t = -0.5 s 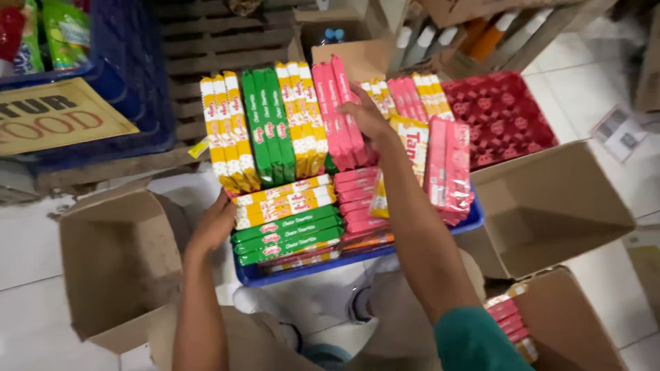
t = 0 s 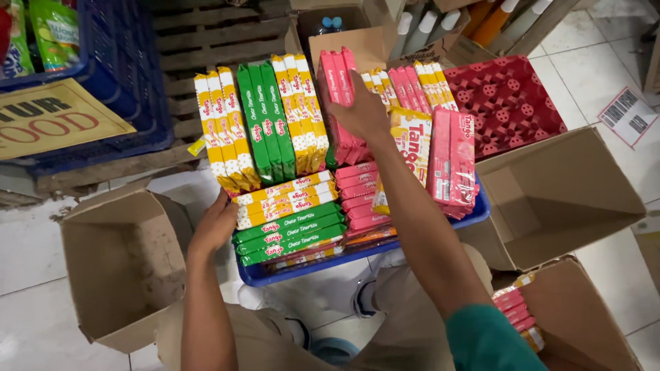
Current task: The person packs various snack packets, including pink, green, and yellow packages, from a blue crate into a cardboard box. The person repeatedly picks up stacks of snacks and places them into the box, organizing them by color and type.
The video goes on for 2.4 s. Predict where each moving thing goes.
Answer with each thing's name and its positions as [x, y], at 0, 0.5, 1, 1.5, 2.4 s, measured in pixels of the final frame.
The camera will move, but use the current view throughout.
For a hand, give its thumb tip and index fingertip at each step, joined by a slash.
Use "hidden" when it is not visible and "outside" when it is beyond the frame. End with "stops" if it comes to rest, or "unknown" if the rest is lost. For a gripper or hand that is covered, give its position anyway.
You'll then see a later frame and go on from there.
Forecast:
stack of pink wafer packets: [345, 106] [332, 105] stops
yellow Tango wafer pack: [405, 160] [405, 160] [405, 162] [399, 155] [387, 158]
right hand: [326, 108]/[350, 72] [317, 103]/[322, 79] [368, 169]/[394, 137] [369, 184]/[380, 158] [366, 175]/[408, 132]

